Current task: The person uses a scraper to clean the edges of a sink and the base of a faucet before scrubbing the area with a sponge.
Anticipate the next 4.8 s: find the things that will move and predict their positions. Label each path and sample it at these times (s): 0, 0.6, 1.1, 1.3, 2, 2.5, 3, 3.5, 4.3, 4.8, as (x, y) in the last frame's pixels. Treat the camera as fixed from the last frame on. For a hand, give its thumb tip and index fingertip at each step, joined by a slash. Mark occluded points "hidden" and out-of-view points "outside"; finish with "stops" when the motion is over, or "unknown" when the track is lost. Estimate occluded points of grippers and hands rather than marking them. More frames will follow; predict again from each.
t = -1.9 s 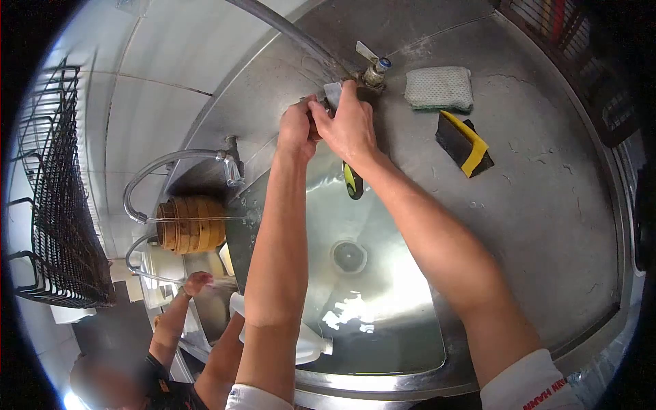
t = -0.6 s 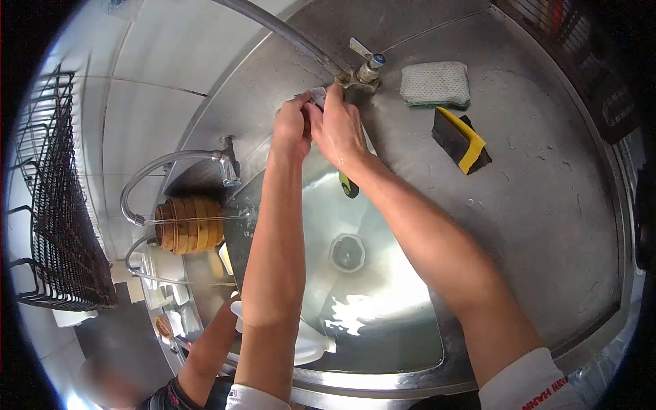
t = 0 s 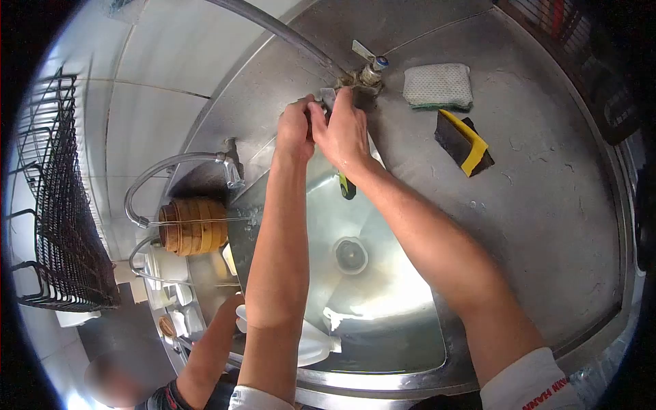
scraper with black and green handle: (344, 174) (348, 180) (339, 177) (347, 181) (362, 182) (357, 182) (348, 180) (345, 175) (369, 168) (334, 90)
left hand: (308, 94)/(313, 104) (309, 99)/(319, 102) (313, 118)/(315, 136) (313, 116)/(323, 125) (316, 116)/(314, 105) (322, 119)/(317, 119) (309, 112)/(301, 99) (300, 85)/(307, 80) (319, 106)/(323, 104) (321, 107)/(327, 97)
right hand: (312, 105)/(334, 101) (312, 107)/(333, 103) (332, 113)/(341, 98) (329, 112)/(337, 100) (314, 112)/(333, 101) (314, 112)/(333, 101) (312, 113)/(335, 101) (323, 116)/(337, 100) (327, 104)/(339, 97) (342, 99)/(345, 90)

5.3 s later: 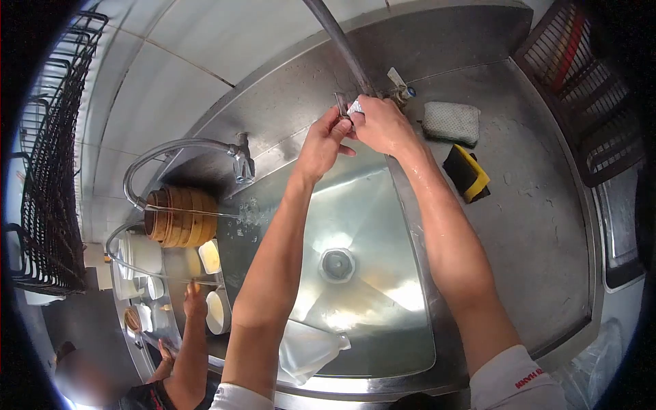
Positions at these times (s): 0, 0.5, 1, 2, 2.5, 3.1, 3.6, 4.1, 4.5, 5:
scraper with black and green handle: (355, 108) (395, 156) (353, 108) (352, 107) (352, 105) (395, 156) (437, 155) (428, 152) (429, 156) (347, 104)
left hand: (348, 119)/(356, 112) (349, 120)/(355, 111) (351, 120)/(357, 111) (349, 119)/(354, 108) (350, 120)/(353, 107) (353, 125)/(355, 111) (354, 122)/(354, 117) (350, 124)/(355, 116) (348, 126)/(356, 114) (344, 122)/(341, 119)
right hand: (356, 117)/(361, 113) (353, 116)/(362, 123) (358, 117)/(365, 111) (356, 116)/(360, 112) (344, 118)/(357, 112) (348, 112)/(359, 111) (354, 109)/(352, 99) (342, 113)/(356, 108) (341, 114)/(356, 106) (351, 109)/(353, 100)

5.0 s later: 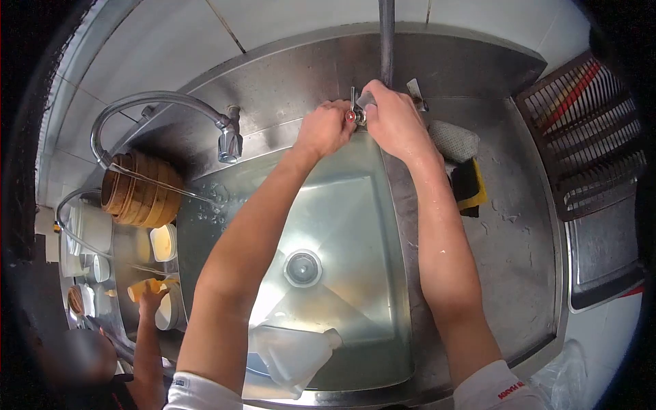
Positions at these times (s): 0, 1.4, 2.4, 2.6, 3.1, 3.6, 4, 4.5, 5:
scraper with black and green handle: (365, 100) (445, 164) (441, 169) (442, 170) (442, 165) (430, 159) (370, 121) (381, 177) (380, 187)
left hand: (349, 120)/(346, 116) (360, 128)/(348, 104) (362, 129)/(346, 110) (362, 129)/(346, 110) (365, 129)/(345, 112) (366, 132)/(344, 114) (364, 130)/(341, 112) (355, 129)/(344, 109) (357, 128)/(346, 108)
right hand: (370, 107)/(371, 99) (366, 108)/(369, 104) (363, 107)/(369, 102) (365, 107)/(370, 105) (359, 109)/(368, 104) (353, 109)/(365, 107) (371, 127)/(377, 123) (371, 117)/(371, 110) (367, 115)/(371, 110)

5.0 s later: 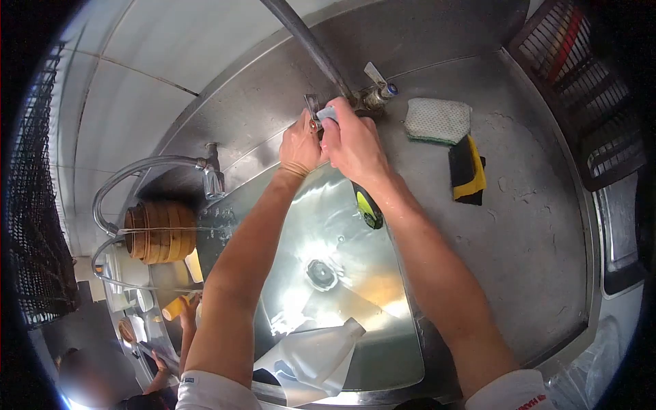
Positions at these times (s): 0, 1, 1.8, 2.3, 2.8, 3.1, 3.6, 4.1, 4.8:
scraper with black and green handle: (361, 193) (360, 196) (361, 191) (362, 192) (358, 197) (354, 196) (345, 203) (345, 202) (380, 187)

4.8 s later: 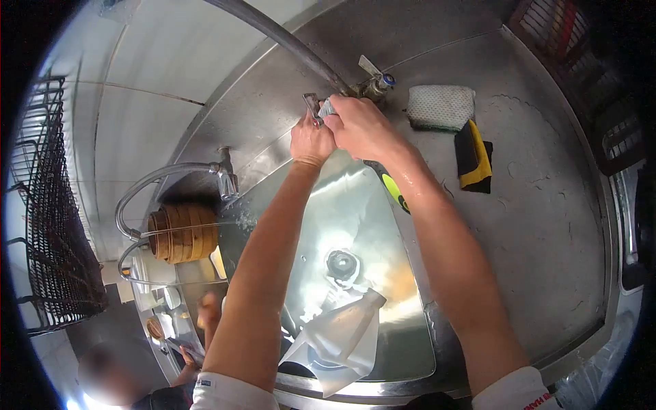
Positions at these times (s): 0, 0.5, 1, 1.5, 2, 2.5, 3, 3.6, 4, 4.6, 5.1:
scraper with black and green handle: (385, 178) (373, 181) (328, 109) (323, 110) (388, 169) (325, 109) (322, 109) (391, 187) (395, 183) (370, 178) (369, 219)
left hand: (331, 123)/(324, 105) (330, 127)/(324, 110) (337, 119)/(328, 110) (338, 126)/(328, 112) (338, 127)/(330, 117) (335, 124)/(329, 113) (331, 119)/(323, 109) (336, 119)/(326, 107) (336, 119)/(326, 103) (335, 123)/(327, 110) (305, 119)/(312, 113)
right hand: (329, 119)/(338, 119) (326, 121)/(333, 116) (334, 117)/(342, 111) (332, 120)/(342, 120) (329, 118)/(342, 121) (330, 118)/(342, 112) (327, 120)/(339, 113) (333, 117)/(342, 111) (335, 118)/(344, 114) (334, 124)/(338, 126) (355, 168)/(353, 158)

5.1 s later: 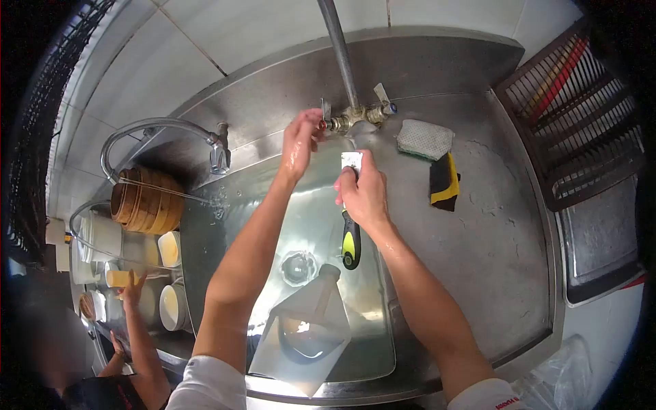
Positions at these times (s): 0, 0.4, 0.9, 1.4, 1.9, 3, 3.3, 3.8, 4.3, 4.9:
scraper with black and green handle: (351, 217) (348, 217) (347, 219) (347, 216) (345, 216) (355, 184) (349, 186) (346, 195) (339, 189) (352, 183)
left hand: (316, 119)/(322, 116) (332, 111)/(321, 121) (294, 107)/(303, 117) (330, 108)/(325, 120) (332, 130)/(323, 126) (311, 94)/(341, 113) (317, 97)/(340, 113) (320, 107)/(339, 112) stops
right hand: (349, 170)/(348, 162) (348, 169)/(349, 163) (348, 170)/(349, 165) (343, 168)/(350, 161) (343, 166)/(350, 158) (347, 139)/(346, 134) (342, 139)/(342, 135) (340, 137)/(347, 136) (338, 129)/(345, 132) (338, 129)/(342, 125)

